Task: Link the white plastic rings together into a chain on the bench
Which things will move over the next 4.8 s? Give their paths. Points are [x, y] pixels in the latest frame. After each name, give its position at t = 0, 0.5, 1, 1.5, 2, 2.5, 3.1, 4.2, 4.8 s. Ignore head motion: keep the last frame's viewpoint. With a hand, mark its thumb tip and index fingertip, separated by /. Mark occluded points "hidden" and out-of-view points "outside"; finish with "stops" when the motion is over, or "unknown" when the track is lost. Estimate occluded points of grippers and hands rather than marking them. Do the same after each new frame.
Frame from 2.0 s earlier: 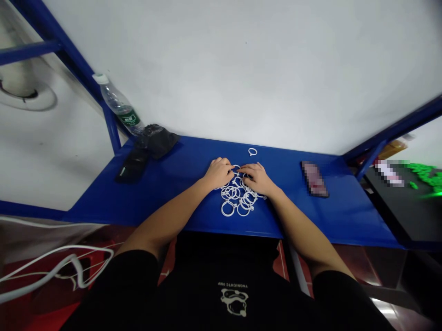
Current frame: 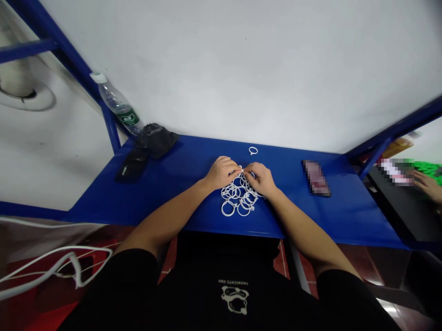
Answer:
white plastic ring: [240, 170] [240, 168] [249, 161] [250, 160] [245, 155] stops
white plastic ring: hidden hidden hidden hidden [253, 174] [255, 172] [252, 163] [251, 161] [254, 161]
right hand: [243, 172]/[242, 175] [244, 172]/[242, 172] [252, 163]/[251, 164] [255, 163]/[255, 165] [256, 167]/[256, 165] [261, 166]/[260, 167] [259, 166]/[257, 165] [257, 162]/[255, 163] [245, 173]/[244, 171]

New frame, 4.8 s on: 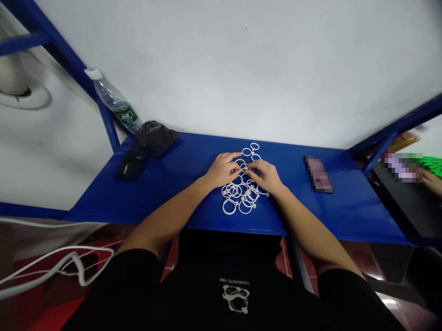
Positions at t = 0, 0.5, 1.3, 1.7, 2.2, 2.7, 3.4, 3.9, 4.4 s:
white plastic ring: [240, 165] [243, 168] [263, 151] stops
white plastic ring: hidden hidden [246, 168] [246, 168] [244, 169] [246, 165] [271, 155] stops
right hand: [246, 171]/[245, 169] [249, 169]/[245, 168] [269, 152]/[269, 152] [256, 161]/[254, 158] [245, 171]/[240, 165] [246, 169]/[241, 165] [270, 154]/[267, 152] [250, 175]/[251, 174] [251, 173]/[253, 174]

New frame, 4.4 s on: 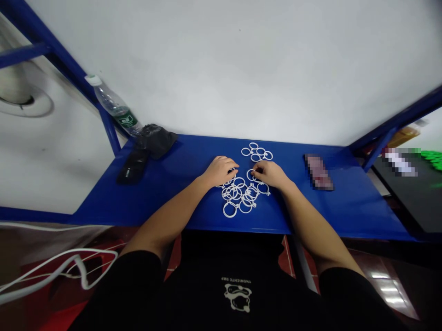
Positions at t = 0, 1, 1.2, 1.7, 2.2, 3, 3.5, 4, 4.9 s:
white plastic ring: [251, 175] [241, 166] [243, 164] [244, 164] [246, 161] [245, 162] [255, 153] [255, 156] hidden
white plastic ring: hidden hidden [235, 168] [237, 165] [236, 159] [238, 165] [239, 165] [238, 166] [248, 160]
left hand: [237, 170]/[239, 169] [240, 167]/[239, 167] [242, 173]/[243, 158] [237, 169]/[240, 152] [233, 157]/[233, 155] [233, 163]/[236, 162] [236, 168]/[237, 164] [237, 170]/[238, 170] [234, 170]/[235, 170]
right hand: [251, 172]/[253, 173] [247, 168]/[245, 167] [249, 166]/[248, 165] [251, 165]/[249, 165] [253, 165]/[252, 164] [253, 163]/[249, 162] [260, 156]/[258, 153] [242, 173]/[242, 168] [255, 160]/[250, 160]

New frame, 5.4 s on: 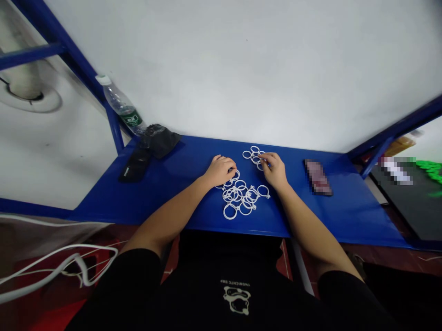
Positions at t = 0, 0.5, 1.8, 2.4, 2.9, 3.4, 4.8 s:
white plastic ring: hidden [237, 169] [255, 161] [256, 161] hidden hidden hidden
white plastic ring: hidden hidden [233, 175] [240, 168] [245, 169] [254, 161] [255, 161]
white plastic ring: hidden hidden hidden hidden hidden [227, 172] [238, 169]
left hand: [234, 170]/[235, 172] [233, 163]/[234, 166] [234, 174]/[236, 173] [239, 165]/[239, 163] [244, 173]/[246, 168] [226, 165]/[230, 164] [235, 163]/[237, 163]
right hand: [261, 160]/[257, 157] [236, 179]/[235, 170] [260, 160]/[259, 157] [244, 173]/[242, 169] [247, 171]/[244, 171] [258, 160]/[256, 159] [240, 175]/[239, 171]

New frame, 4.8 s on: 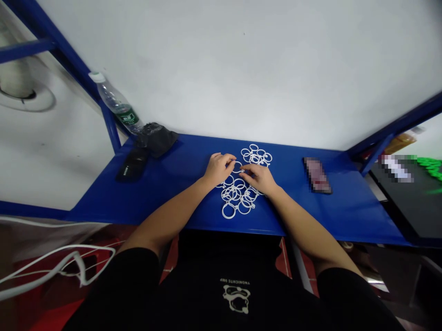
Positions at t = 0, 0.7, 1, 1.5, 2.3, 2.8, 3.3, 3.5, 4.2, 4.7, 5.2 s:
black drawstring pouch: [158, 139] [158, 139] [158, 139] [159, 138] [186, 140] stops
black smartphone: [133, 164] [133, 164] [133, 164] [133, 164] [156, 163] [157, 159] stops
white plastic ring: [237, 167] [247, 158] [247, 160] [248, 158] [248, 159] hidden hidden hidden hidden hidden hidden
white plastic ring: hidden [216, 165] [216, 165] [216, 165] [216, 165] [221, 162] [226, 159] [228, 162] [241, 167] [250, 158] [251, 158]
left hand: [234, 162]/[236, 162] [182, 139]/[172, 138] [211, 147]/[208, 143] [179, 136]/[171, 132] [188, 136]/[174, 131] [221, 161]/[227, 160] [226, 165]/[225, 164] [226, 167]/[225, 167] [238, 172]/[238, 174] [228, 171]/[231, 169] [229, 169]/[228, 171]
right hand: [239, 174]/[238, 170] [252, 162]/[249, 161] [252, 163]/[249, 162] [253, 162]/[251, 159] [251, 163]/[248, 160] [248, 166]/[245, 163] [247, 168]/[244, 165] [245, 170]/[242, 167] [244, 169]/[242, 170] [256, 158]/[255, 157] [243, 169]/[239, 166]

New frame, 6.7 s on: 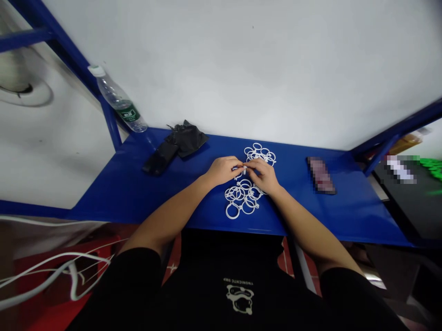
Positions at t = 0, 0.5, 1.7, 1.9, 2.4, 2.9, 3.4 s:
white plastic ring: [243, 170] [244, 168] [252, 163] [252, 163] [251, 163] [250, 163] hidden
left hand: [243, 168]/[241, 169] [242, 168]/[242, 169] [208, 147]/[192, 138] [208, 148]/[192, 140] [203, 149]/[180, 143] [228, 157]/[223, 144] [241, 177]/[235, 172]
right hand: [248, 168]/[242, 165] [247, 168]/[243, 169] [256, 160]/[255, 160] [256, 160]/[255, 160] [256, 160]/[254, 161] [255, 161]/[253, 161] [247, 171]/[244, 169]

